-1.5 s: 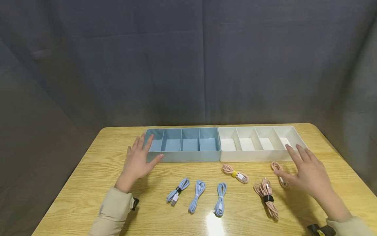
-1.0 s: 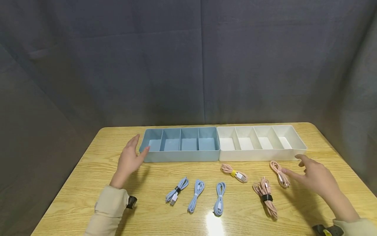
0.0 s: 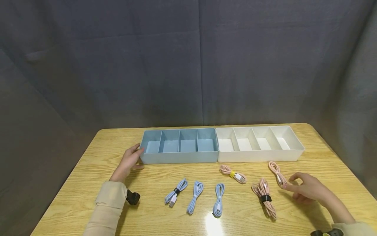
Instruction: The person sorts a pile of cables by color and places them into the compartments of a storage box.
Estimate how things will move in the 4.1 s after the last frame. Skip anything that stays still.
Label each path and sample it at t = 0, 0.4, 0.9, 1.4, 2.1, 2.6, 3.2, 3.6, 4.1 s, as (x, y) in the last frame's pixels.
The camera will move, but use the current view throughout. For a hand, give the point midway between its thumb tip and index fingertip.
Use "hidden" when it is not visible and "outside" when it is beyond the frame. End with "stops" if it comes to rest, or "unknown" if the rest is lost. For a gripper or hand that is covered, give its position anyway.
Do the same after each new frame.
small pink coiled cable: (277, 174) (278, 175) (279, 172) (281, 171) (278, 161) (273, 152) (269, 139) (264, 133) (258, 126)
right hand: (281, 179) (278, 181) (281, 181) (284, 177) (283, 167) (279, 157) (273, 146) (269, 141) (260, 134)

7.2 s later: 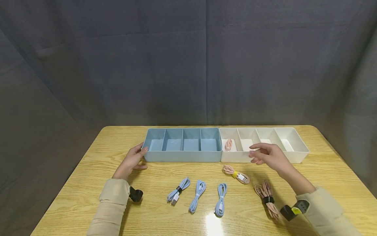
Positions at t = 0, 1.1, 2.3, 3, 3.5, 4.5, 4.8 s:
right hand: (247, 148) (254, 158) (265, 174) (269, 180) (268, 185) (265, 192) (264, 193)

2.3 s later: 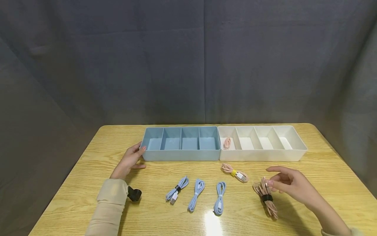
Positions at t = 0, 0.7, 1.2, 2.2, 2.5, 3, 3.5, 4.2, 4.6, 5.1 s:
pink cable bundle with black strap: (266, 197) (266, 197) (266, 197) (266, 197) (266, 197) (266, 197) (267, 196) (268, 193) (268, 192) (267, 189)
right hand: (263, 173) (268, 178) (266, 184) (263, 190) (263, 191) (264, 191) (264, 190) (264, 186) (265, 185) (265, 182)

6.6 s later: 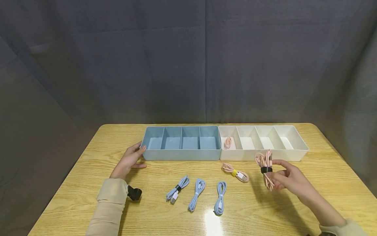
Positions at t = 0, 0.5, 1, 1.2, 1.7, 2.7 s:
pink cable bundle with black strap: (266, 170) (262, 164) (261, 159) (260, 156) (259, 151) (256, 139)
right hand: (265, 165) (261, 159) (259, 155) (258, 152) (259, 147) (256, 136)

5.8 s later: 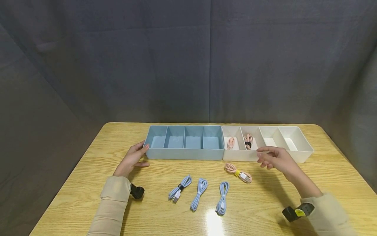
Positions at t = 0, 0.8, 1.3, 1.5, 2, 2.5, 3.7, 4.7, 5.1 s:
pink cable with yellow strap: (238, 173) (238, 173) (238, 173) (238, 173) (237, 173) (238, 173) (243, 170) (256, 157) (261, 152)
right hand: (255, 151) (248, 161) (242, 169) (241, 171) (240, 175) (242, 175) (246, 174) (258, 162) (263, 157)

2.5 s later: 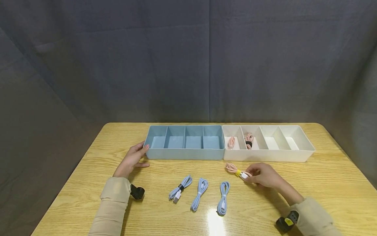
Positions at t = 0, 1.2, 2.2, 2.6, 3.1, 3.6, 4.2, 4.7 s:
pink cable with yellow strap: (239, 172) (244, 170) (257, 156) (262, 151) (267, 144) (272, 137) (277, 131) (271, 142)
right hand: (243, 175) (247, 173) (259, 161) (264, 157) (269, 151) (273, 144) (277, 139) (279, 138)

